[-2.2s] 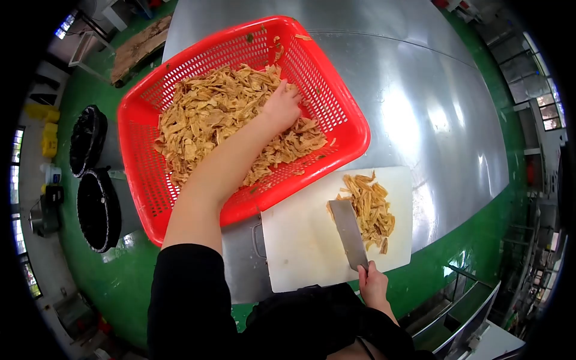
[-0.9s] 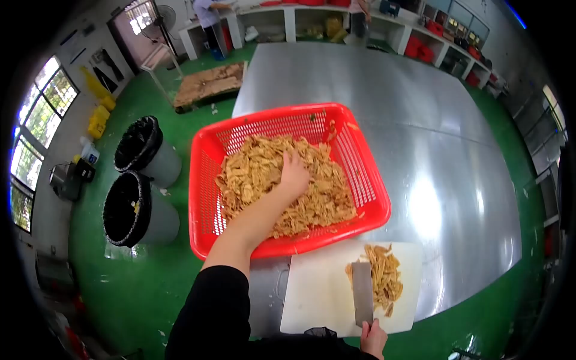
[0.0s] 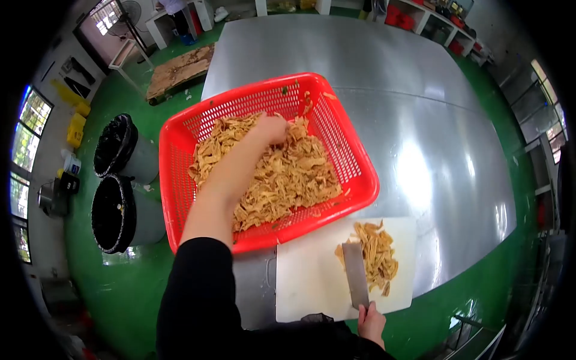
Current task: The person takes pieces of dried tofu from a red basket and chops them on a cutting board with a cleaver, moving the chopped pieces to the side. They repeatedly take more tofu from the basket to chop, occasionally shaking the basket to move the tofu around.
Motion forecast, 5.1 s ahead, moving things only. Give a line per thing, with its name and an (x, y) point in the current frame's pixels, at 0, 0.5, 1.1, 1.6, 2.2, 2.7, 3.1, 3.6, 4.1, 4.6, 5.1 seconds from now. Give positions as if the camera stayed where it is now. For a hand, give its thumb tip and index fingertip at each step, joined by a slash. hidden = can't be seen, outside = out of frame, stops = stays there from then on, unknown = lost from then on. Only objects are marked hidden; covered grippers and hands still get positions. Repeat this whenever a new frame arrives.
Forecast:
steel cleaver: (356, 275) (355, 276) (356, 276) (356, 277) (353, 282) (370, 282) (340, 276) (324, 291) (357, 280) stops
dark brown dried tofu strip: hidden hidden hidden (287, 154) (293, 171) (340, 275) (327, 287) (316, 292) (339, 285) hidden hidden
left hand: (283, 134)/(284, 132) (302, 150)/(300, 128) (324, 176)/(314, 170) (295, 164)/(288, 160) (306, 177)/(302, 163) (337, 290)/(330, 269) (317, 290)/(318, 287) (306, 297)/(307, 292) (330, 288)/(330, 279) (279, 214)/(276, 170) (292, 148)/(295, 145)
right hand: (361, 306)/(367, 310) (363, 306)/(369, 307) (363, 306)/(369, 309) (364, 306)/(369, 308) (362, 312)/(367, 315) (374, 314)/(378, 315) (358, 307)/(361, 306) (346, 318)/(350, 317) (365, 313)/(371, 313) (362, 307)/(368, 307) (360, 308)/(367, 311)

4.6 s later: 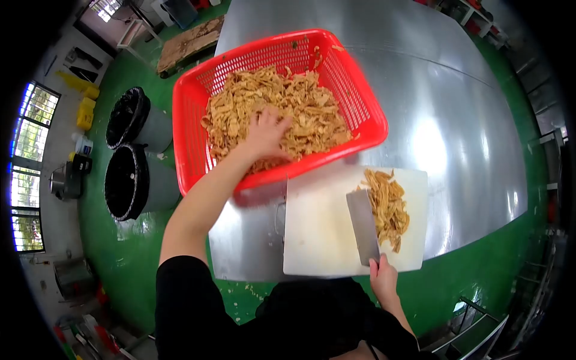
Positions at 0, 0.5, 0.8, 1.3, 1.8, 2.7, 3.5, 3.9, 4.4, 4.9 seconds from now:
steel cleaver: (364, 227) (364, 229) (365, 229) (365, 228) (365, 227) (367, 226) (357, 226) (370, 236) (356, 218) (366, 221)
handful of dried tofu strips: hidden hidden hidden (326, 97) (323, 100) (345, 174) (344, 216) (350, 214) hidden hidden
left hand: (289, 154)/(286, 111) (303, 96)/(305, 94) (298, 94)/(308, 80) (314, 101)/(325, 86) (309, 109)/(325, 97) (343, 188)/(342, 175) (337, 213)/(338, 207) (342, 213)/(339, 211) (280, 128)/(279, 122) (271, 88)/(247, 74)
right hand: (372, 260)/(378, 260) (370, 261)/(377, 265) (371, 260)/(379, 264) (372, 259)/(379, 262) (372, 259)/(378, 262) (375, 258)/(380, 260) (373, 263)/(378, 263) (384, 272)/(390, 275) (365, 251)/(372, 254) (370, 256)/(376, 258)

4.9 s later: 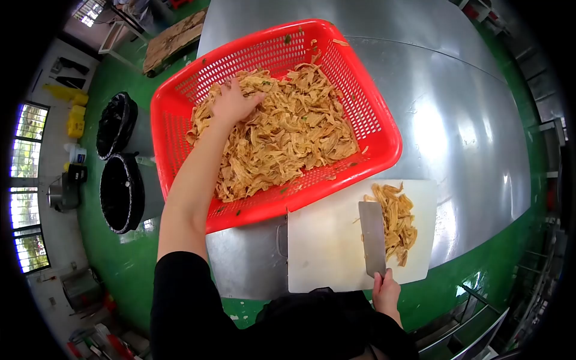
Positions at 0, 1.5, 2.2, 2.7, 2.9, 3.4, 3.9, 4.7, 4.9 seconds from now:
steel cleaver: (373, 238) (373, 238) (372, 238) (372, 238) (373, 238) (380, 247) (340, 223) (397, 236) (388, 246)
small bunch of dried tofu strips: hidden hidden hidden (325, 79) (319, 73) (346, 244) (339, 241) (358, 238) (358, 238)
left hand: (262, 95)/(233, 79) (315, 139)/(332, 132) (280, 103)/(283, 85) (318, 85)/(315, 76) (320, 77)/(319, 75) (317, 237)/(313, 226) (329, 232)/(333, 227) (333, 261)/(333, 260) (343, 250)/(342, 248)
right hand: (377, 275)/(383, 277) (377, 273)/(383, 276) (377, 274)/(383, 277) (378, 274)/(383, 278) (379, 274)/(384, 275) (384, 287)/(388, 287) (358, 258)/(366, 255) (400, 274)/(405, 275) (395, 283)/(400, 284)

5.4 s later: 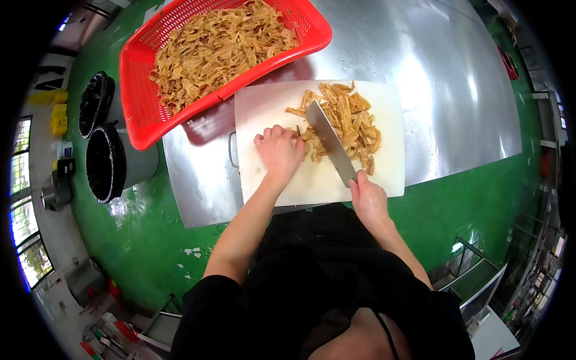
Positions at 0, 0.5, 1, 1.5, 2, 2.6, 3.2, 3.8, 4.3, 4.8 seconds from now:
steel cleaver: (331, 144) (311, 164) (287, 165) (324, 147) (325, 147) (322, 146) (306, 146) (304, 150) (299, 140) (316, 138)
small dark tofu scrap: (298, 132) (204, 185) (112, 132) hidden hidden hidden hidden hidden hidden hidden
long dried tofu strip: hidden hidden hidden hidden hidden hidden (279, 143) (275, 145) (278, 150) (296, 133)
left hand: (298, 141)/(293, 137) (201, 186)/(204, 184) (108, 126)/(116, 128) (211, 86)/(220, 57) (191, 32)/(190, 21) (209, 37)/(212, 29) (271, 152)/(271, 137) (267, 152)/(266, 140) (273, 160)/(269, 151) (277, 148)/(274, 136)
right hand: (352, 182)/(359, 182) (341, 192)/(346, 188) (318, 193)/(325, 191) (335, 183)/(344, 187) (337, 182)/(346, 185) (334, 186)/(345, 188) (324, 191)/(332, 193) (325, 190)/(332, 188) (325, 183)/(331, 182) (328, 184)/(337, 180)

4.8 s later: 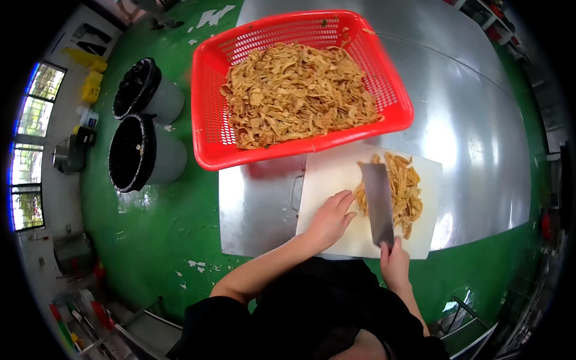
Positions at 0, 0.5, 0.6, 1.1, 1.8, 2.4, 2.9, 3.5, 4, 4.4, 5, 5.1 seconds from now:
steel cleaver: (378, 204) (374, 202) (375, 201) (375, 201) (375, 201) (376, 205) (378, 191) (354, 214) (354, 213) (353, 213) (360, 206) (360, 204)
long dried tofu strip: hidden hidden hidden hidden (263, 102) (349, 193) (363, 192) hidden hidden hidden hidden hidden
green leaf scrap: hidden hidden hidden hidden (268, 99) (268, 99) (268, 99) (267, 96) (222, 117) hidden hidden hidden
left hand: (353, 211)/(353, 200) (279, 132)/(288, 128) (282, 134)/(287, 131) (289, 129)/(299, 125) (252, 107)/(257, 99) (340, 208)/(339, 196) (349, 212)/(351, 205) (267, 100)/(262, 98) (219, 115)/(224, 112) (116, 134)/(105, 130) (302, 59)/(271, 45) (313, 62)/(288, 49)
right hand: (380, 245)/(387, 244) (380, 235)/(386, 236) (380, 235)/(387, 234) (381, 233)/(388, 234) (381, 234)/(388, 234) (380, 245)/(385, 247) (384, 229)/(391, 227) (364, 247)/(371, 246) (364, 246)/(372, 243) (364, 247)/(371, 246) (368, 240)/(375, 244) (368, 238)/(375, 242)

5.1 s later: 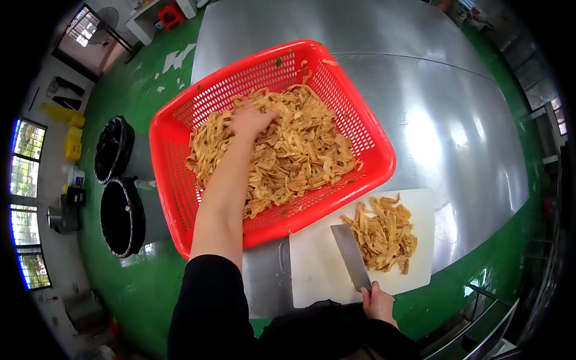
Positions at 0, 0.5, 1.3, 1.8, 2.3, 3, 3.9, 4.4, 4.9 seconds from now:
steel cleaver: (351, 257) (353, 257) (355, 256) (355, 256) (356, 255) (357, 256) (356, 255) (372, 258) (341, 270)
few dried tofu strips: hidden hidden hidden hidden hidden hidden (269, 109) (346, 262) (328, 271)
left hand: (274, 113)/(246, 101) (271, 190)/(277, 175) (270, 134)/(278, 126) (279, 148)/(291, 129) (264, 129)/(264, 113) (299, 169)/(290, 164) (272, 119)/(262, 114) (334, 269)/(332, 253) (327, 277)/(328, 270)
right hand: (364, 289)/(371, 291) (365, 288)/(373, 288) (366, 288)/(374, 286) (366, 288)/(374, 286) (366, 288)/(374, 286) (365, 289)/(373, 288) (366, 288)/(374, 283) (376, 295)/(381, 295) (359, 303)/(364, 301)

